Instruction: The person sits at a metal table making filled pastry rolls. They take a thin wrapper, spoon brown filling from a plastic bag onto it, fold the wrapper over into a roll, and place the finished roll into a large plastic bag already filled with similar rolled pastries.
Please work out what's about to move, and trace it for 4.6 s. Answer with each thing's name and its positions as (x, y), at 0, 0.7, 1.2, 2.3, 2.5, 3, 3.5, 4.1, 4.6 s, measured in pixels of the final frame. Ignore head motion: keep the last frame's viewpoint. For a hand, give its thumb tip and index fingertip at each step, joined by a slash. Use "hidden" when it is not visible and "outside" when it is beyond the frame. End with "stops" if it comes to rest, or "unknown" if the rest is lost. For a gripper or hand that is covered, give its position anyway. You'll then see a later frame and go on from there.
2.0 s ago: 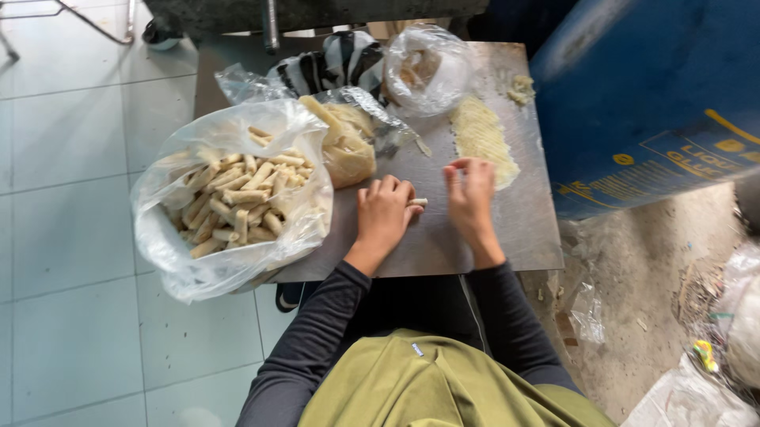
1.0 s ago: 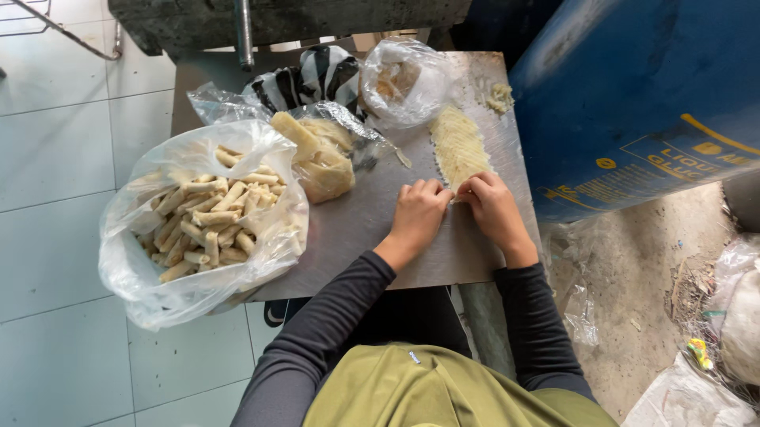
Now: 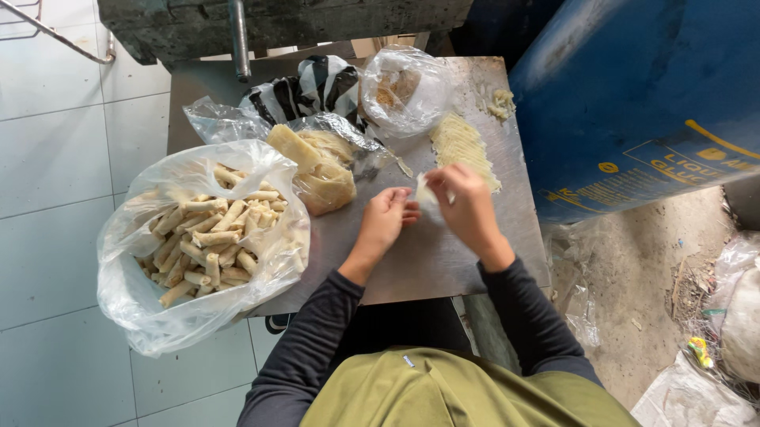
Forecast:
thin pastry wrapper: (427, 196) (417, 222) (423, 225) (412, 223) stops
small clear plastic spoon: hidden hidden (410, 102) (416, 96) (428, 116) (427, 220) (430, 231) (428, 120) hidden
left hand: (403, 189)/(414, 191) (399, 221)/(391, 203) (409, 224)/(414, 205) (392, 235)/(381, 227) (393, 231)/(388, 227) (385, 225)/(380, 212) (387, 223)/(382, 211) (396, 223)/(394, 209) (400, 229)/(399, 212)
right hand: (431, 184)/(430, 178) (411, 111)/(422, 103) (406, 111)/(410, 99) (431, 102)/(426, 98) (458, 130)/(451, 124) (458, 227)/(450, 222) (475, 250)/(459, 238) (450, 139)/(447, 134) (438, 214)/(447, 204)

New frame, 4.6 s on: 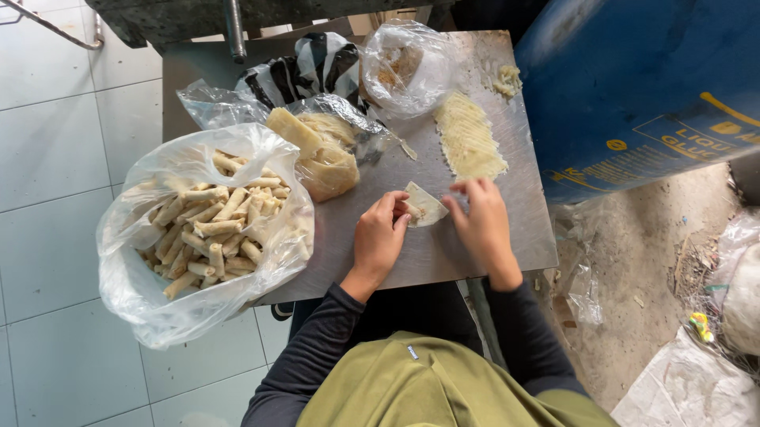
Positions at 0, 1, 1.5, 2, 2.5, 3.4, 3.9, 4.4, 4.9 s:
thin pastry wrapper: (423, 206) (412, 197) (413, 194) (414, 192) (409, 191) (407, 188) (408, 191) (407, 190) (393, 174)
left hand: (408, 214)/(406, 197) (404, 212)/(406, 212) (407, 217)/(408, 207) (412, 208)/(406, 205) (399, 201)/(402, 201) (406, 195)/(399, 194) (404, 197)/(401, 196) (401, 167)/(386, 160) (392, 182)/(384, 175)
right hand: (446, 198)/(455, 188) (417, 222)/(415, 211) (419, 215)/(417, 208) (419, 211)/(417, 206) (417, 201)/(418, 197) (416, 191)/(423, 189) (418, 194)/(420, 189) (409, 172)/(419, 160) (453, 195)/(445, 179)

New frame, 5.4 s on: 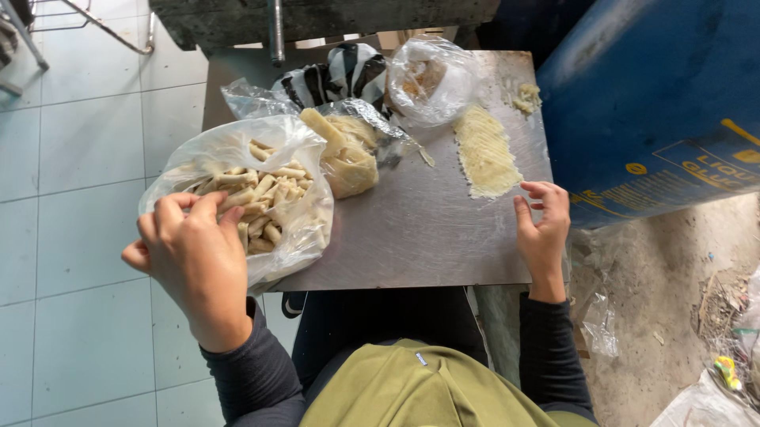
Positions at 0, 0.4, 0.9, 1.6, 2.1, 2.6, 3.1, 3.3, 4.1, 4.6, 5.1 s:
thin pastry wrapper: hidden hidden (489, 175) (491, 171) (493, 164) (441, 211) (424, 219) stops
thin pastry wrapper: hidden hidden hidden hidden (517, 167) (491, 198) (482, 212) stops
small clear plastic spoon: hidden hidden hidden hidden hidden hidden hidden hidden (426, 82) (431, 86) (449, 170)
left hand: (237, 208)/(220, 200) (376, 211)/(381, 199) (472, 182)/(475, 181) (493, 173)/(470, 156) (495, 157)/(486, 148) (428, 212)/(426, 189) (410, 221)/(404, 197) (403, 223)/(400, 198) (399, 224)/(395, 204) stops
right hand: (517, 197)/(524, 187) (496, 197)/(496, 192) (484, 200)/(487, 188) (511, 156)/(517, 144) (527, 156)/(531, 145) (485, 208)/(486, 202) (454, 110)/(458, 110) (424, 96)/(435, 86) (432, 78)/(427, 72) (449, 94)/(444, 90) (483, 182)/(475, 179)

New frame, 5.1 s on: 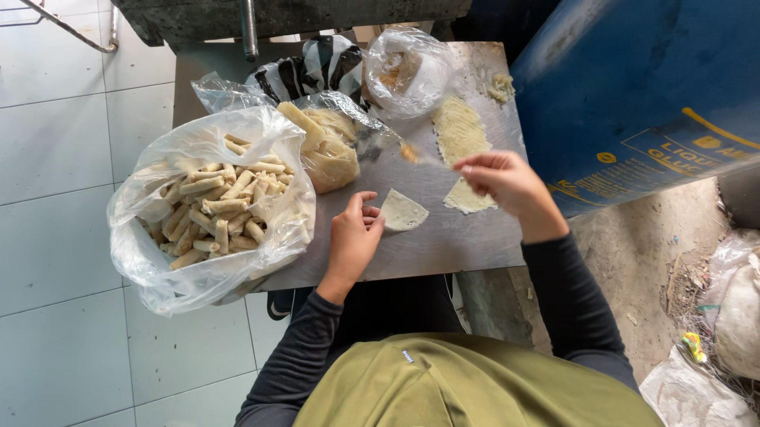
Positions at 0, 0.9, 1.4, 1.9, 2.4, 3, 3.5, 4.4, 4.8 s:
small clear plastic spoon: (431, 161) (419, 225) (458, 165) (406, 82) hidden hidden hidden hidden hidden
left hand: (382, 215)/(374, 195) (380, 222)/(372, 201) (381, 219)/(381, 203) (386, 222)/(381, 203) (384, 219)/(379, 202) (387, 220)/(384, 206) (393, 227)/(392, 216) (389, 219)/(388, 210) (399, 222)/(396, 221)
right hand: (465, 172)/(457, 169) (459, 241)/(440, 226) (479, 185)/(478, 177) (414, 77)/(417, 77) (420, 213)/(425, 204) (420, 208)/(424, 206) (412, 215)/(419, 201) (401, 217)/(409, 209) (409, 225)/(409, 220)

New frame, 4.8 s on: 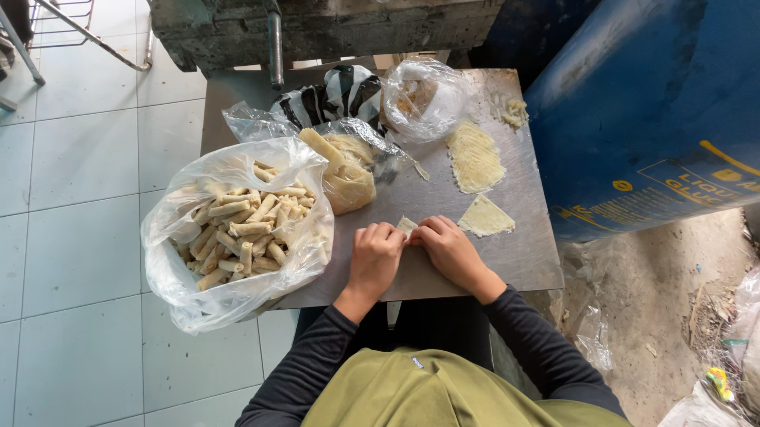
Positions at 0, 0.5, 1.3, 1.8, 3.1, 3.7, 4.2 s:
thin pastry wrapper: (406, 229) (407, 229) (408, 222) (400, 212) hidden hidden hidden
thin pastry wrapper: (486, 217) (486, 217) (486, 217) (481, 218) (444, 223) (449, 233) (449, 233)
clear plastic bag of brown filling: (424, 101) (424, 101) (424, 101) (424, 101) (424, 101) (424, 101) (448, 73)
left hand: (406, 239)/(403, 238) (408, 242)/(402, 238) (399, 214)/(387, 206) (405, 209)/(394, 209) (421, 236)/(416, 223) (415, 125)/(399, 103) (427, 46)/(428, 42)
right hand: (415, 242)/(415, 237) (418, 242)/(420, 233) (417, 211)/(422, 201) (488, 209)/(490, 208) (447, 240)/(445, 236) (440, 109)/(448, 108) (453, 90)/(451, 88)

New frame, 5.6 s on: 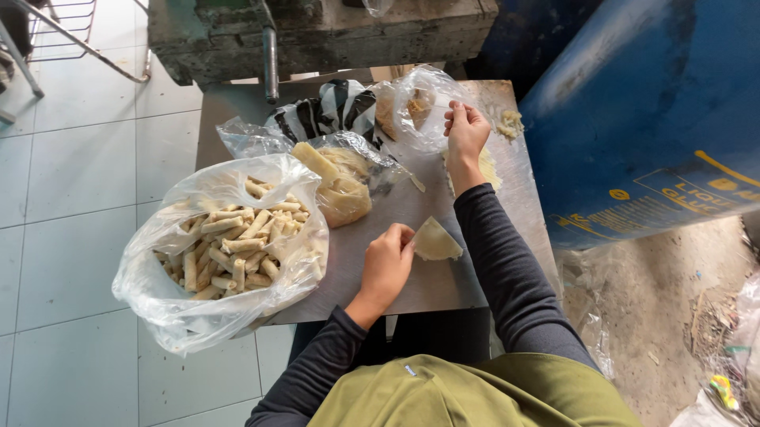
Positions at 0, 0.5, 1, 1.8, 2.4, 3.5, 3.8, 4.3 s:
small clear plastic spoon: (436, 107) (455, 188) (444, 246) (472, 225) hidden hidden hidden hidden
left hand: (413, 241)/(409, 235) (408, 245)/(404, 237) (406, 248)/(404, 236) (405, 245)/(409, 238) (416, 253)/(414, 239) (417, 263)/(419, 255) (421, 254)/(417, 249) (413, 247)/(415, 246)
right hand: (459, 98)/(448, 100) (494, 187)/(483, 184) (474, 248)/(467, 242) (509, 237)/(499, 230) (456, 228)/(465, 219) (434, 268)/(426, 252) (431, 256)/(427, 250) (432, 248)/(433, 244)

